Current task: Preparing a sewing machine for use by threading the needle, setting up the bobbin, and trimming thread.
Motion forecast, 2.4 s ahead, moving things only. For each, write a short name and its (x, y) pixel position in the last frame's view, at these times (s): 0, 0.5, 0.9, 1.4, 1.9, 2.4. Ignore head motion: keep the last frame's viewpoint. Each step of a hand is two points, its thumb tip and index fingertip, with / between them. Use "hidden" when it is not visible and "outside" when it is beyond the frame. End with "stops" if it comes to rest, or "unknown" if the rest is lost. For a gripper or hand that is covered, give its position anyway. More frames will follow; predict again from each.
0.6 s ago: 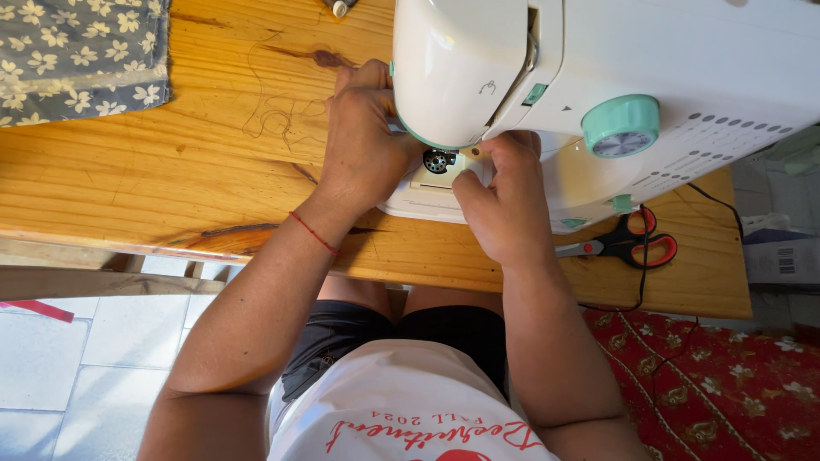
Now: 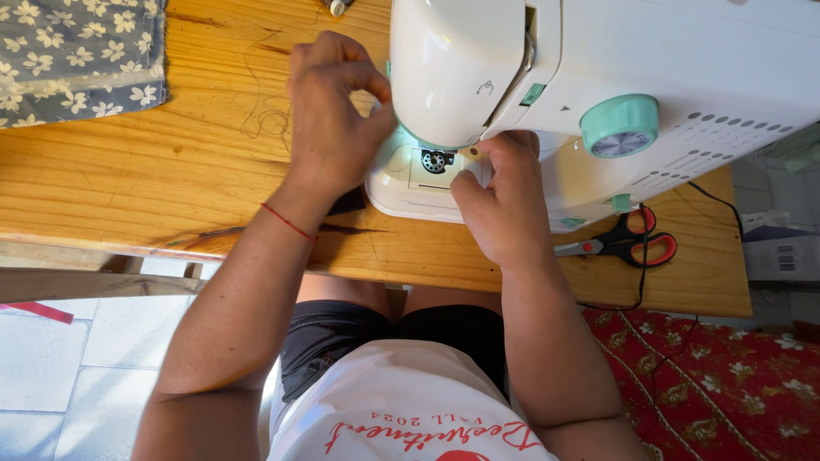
gray floral fabric: (77, 58) (77, 58) (77, 58) (77, 58) (77, 58) (55, 34)
thin dark sewing thread: (275, 123) (341, 94) (334, 98) (358, 102) (316, 104) (268, 107)
left hand: (388, 100)/(391, 107) (297, 44)/(295, 45) (266, 51)/(276, 52) (312, 59)/(318, 64) (331, 77)/(340, 61) (77, 73)/(92, 60)
right hand: (472, 178)/(463, 155) (472, 180)/(465, 160) (472, 180)/(467, 161) (476, 214)/(462, 163) (394, 250)/(364, 237) (380, 233)/(340, 229)

